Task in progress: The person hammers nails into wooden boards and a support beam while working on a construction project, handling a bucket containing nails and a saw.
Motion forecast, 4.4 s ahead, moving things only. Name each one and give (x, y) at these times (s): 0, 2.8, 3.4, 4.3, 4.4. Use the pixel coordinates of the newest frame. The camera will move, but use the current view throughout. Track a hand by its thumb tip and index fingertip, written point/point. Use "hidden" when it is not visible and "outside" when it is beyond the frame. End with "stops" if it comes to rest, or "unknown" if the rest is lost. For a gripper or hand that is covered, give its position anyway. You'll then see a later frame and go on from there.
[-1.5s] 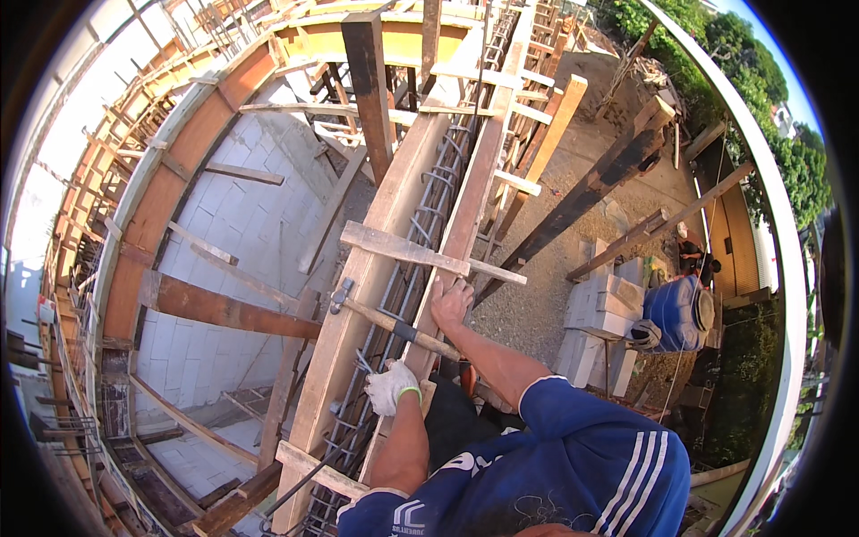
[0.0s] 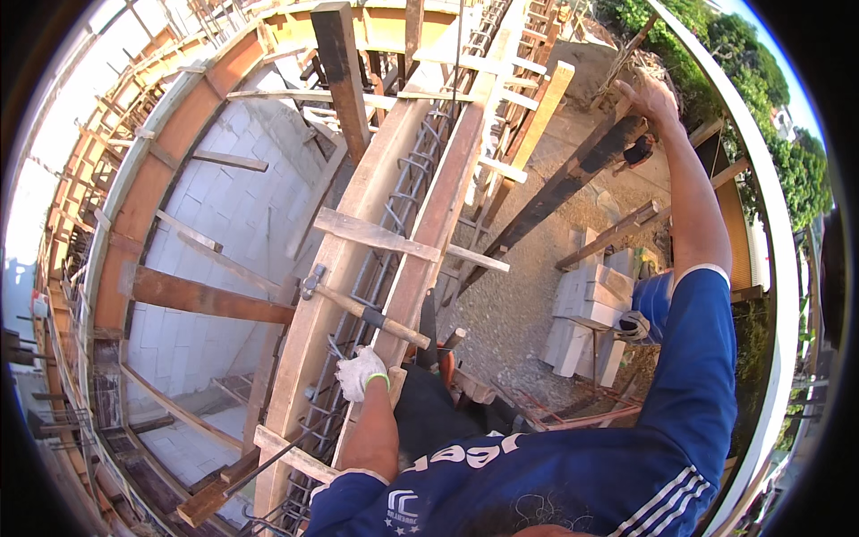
orange plastic bucket of nails and tools: (447, 368) (447, 368) (447, 368) (419, 368) (418, 366)
left hand: (358, 351)/(346, 368) (375, 355)/(342, 368) stops
right hand: (615, 81)/(632, 69) (524, 252)/(531, 242) (448, 362)/(454, 358) (423, 364)/(425, 364) (428, 362)/(427, 365)

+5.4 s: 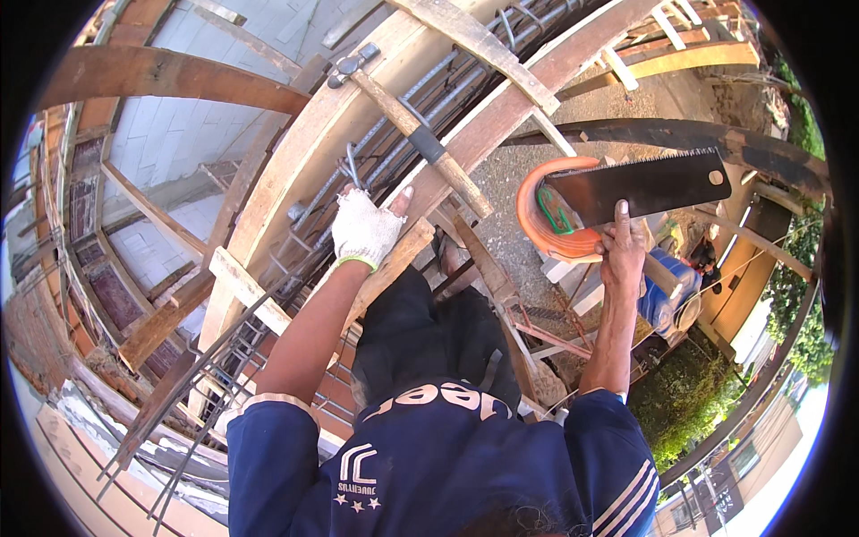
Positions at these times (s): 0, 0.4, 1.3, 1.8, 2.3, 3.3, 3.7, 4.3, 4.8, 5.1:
hammer with wooden handle and black tape band: (409, 128) (409, 128) (409, 128) (409, 128) (409, 128) (415, 124) (739, 295) (814, 211) (801, 170) (795, 201)
orange plastic bucket of nails and tools: (566, 208) (711, 170) outside outside outside outside stops
hand saw with green handle: (628, 189) hidden outside hidden outside hidden hidden outside stops

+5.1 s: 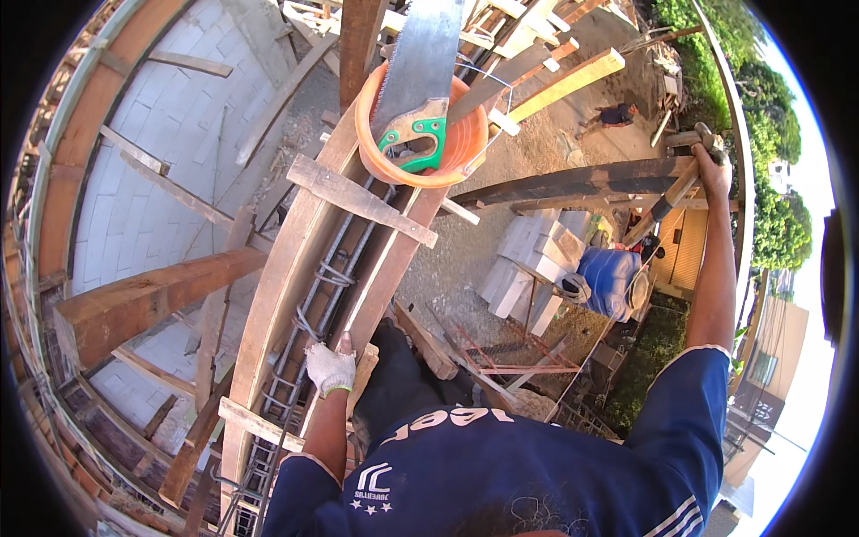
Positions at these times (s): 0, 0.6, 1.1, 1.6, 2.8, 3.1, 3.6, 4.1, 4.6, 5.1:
hammer with wooden handle and black tape band: (678, 191) (666, 193) (666, 185) (703, 218) (641, 95) (611, 74) (619, 88) stops
left hand: (346, 334)/(314, 340) (341, 333)/(314, 344) (341, 334)/(310, 342) (355, 312)/(333, 329) (356, 228)/(340, 238) (353, 227)/(340, 236) outside outside outside outside
right hand: (694, 142)/(696, 139) (687, 142)/(695, 148) (680, 138)/(687, 137) (705, 188)/(700, 170) (619, 52)/(628, 67) (594, 49)/(600, 54) (596, 61)/(599, 60) stops

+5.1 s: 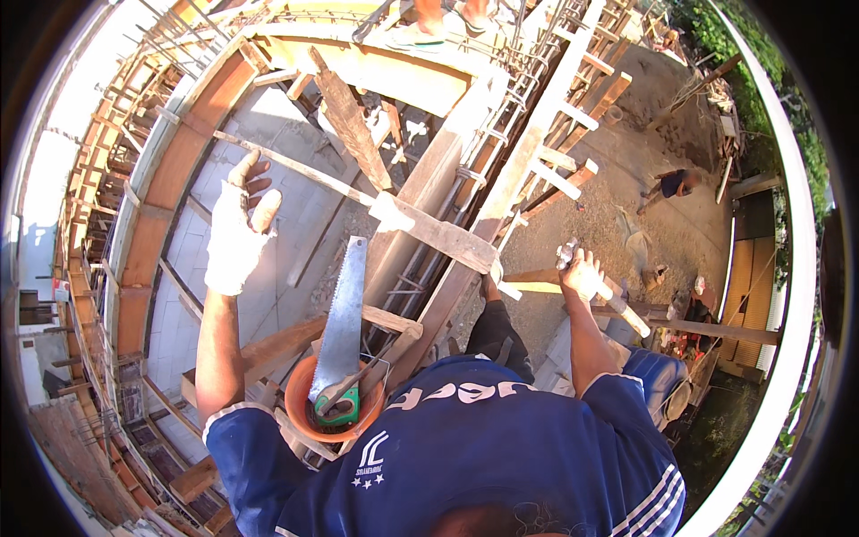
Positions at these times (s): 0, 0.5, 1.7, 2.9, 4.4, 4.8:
hammer with wooden handle and black tape band: (607, 291) (599, 295) (600, 300) (503, 143) stops
left hand: (280, 190)/(258, 152) (323, 51)/(329, 66) (311, 58)/(309, 66) (416, 172)/(414, 192) (429, 157)/(427, 178) (429, 158)/(427, 179)
right hand: (570, 266)/(578, 259) (563, 271)/(573, 266) (563, 278)/(571, 274) (485, 147)/(484, 134) (367, 33)/(367, 33) (363, 39)/(361, 38)

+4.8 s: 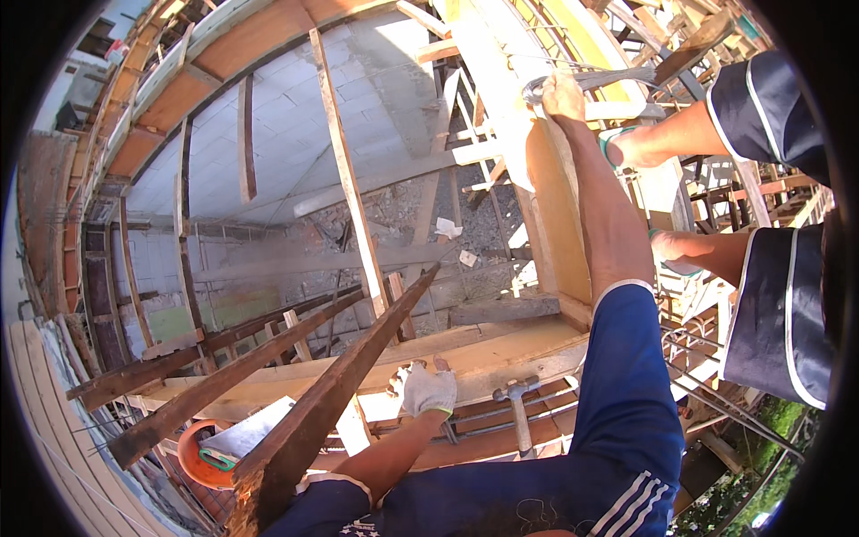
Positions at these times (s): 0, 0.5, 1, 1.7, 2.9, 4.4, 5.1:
orange plastic bucket of nails and tools: (209, 452) (209, 452) (209, 452) (209, 452) (209, 452) (214, 446) (187, 471)
hand saw with green handle: (246, 435) (246, 435) (246, 435) (246, 435) (246, 435) (229, 515) (325, 536)
thin strands of tie wire: (544, 89) (470, 105) (532, 207) (614, 462) (354, 508) hidden hidden
left hand: (438, 360)/(420, 367) (437, 356)/(418, 365) (439, 356)/(418, 361) (438, 345)/(418, 352) (349, 527)/(364, 506) (213, 460)/(206, 455) (203, 493)/(201, 493)
right hand: (535, 88)/(536, 83) (454, 114)/(455, 110) (310, 275)/(320, 266) (682, 475)/(684, 465) (361, 509)/(356, 506) outside outside

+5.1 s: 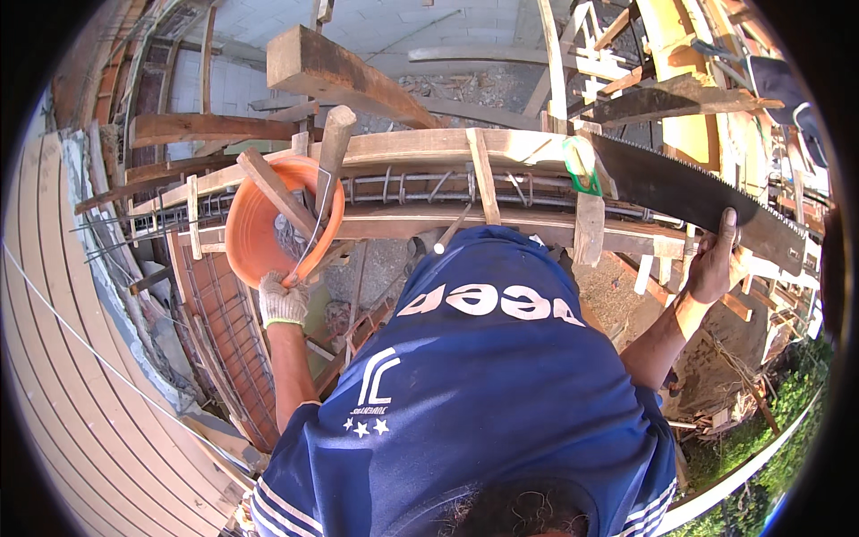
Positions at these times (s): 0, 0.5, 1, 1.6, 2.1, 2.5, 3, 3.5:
orange plastic bucket of nails and tools: (283, 222) (352, 119) (623, 117) (643, 198) (657, 208) stops
hand saw with green handle: (682, 192) (728, 251) (714, 388) (645, 437) (651, 423) (645, 428) (649, 417) (642, 413)
left hand: (282, 270)/(280, 270) (260, 217)/(267, 194) (565, 88)/(560, 81) (617, 178)/(617, 174) (651, 204)/(662, 196) (649, 222)/(648, 213) (649, 189)/(646, 181) (653, 185)/(646, 177)
right hand: (727, 209)/(722, 223) (736, 251)/(730, 253) (713, 422)/(713, 424) (650, 481)/(645, 483) (657, 470)/(650, 472) (653, 469)/(646, 470) (657, 457)/(649, 457) (647, 441)/(647, 441)

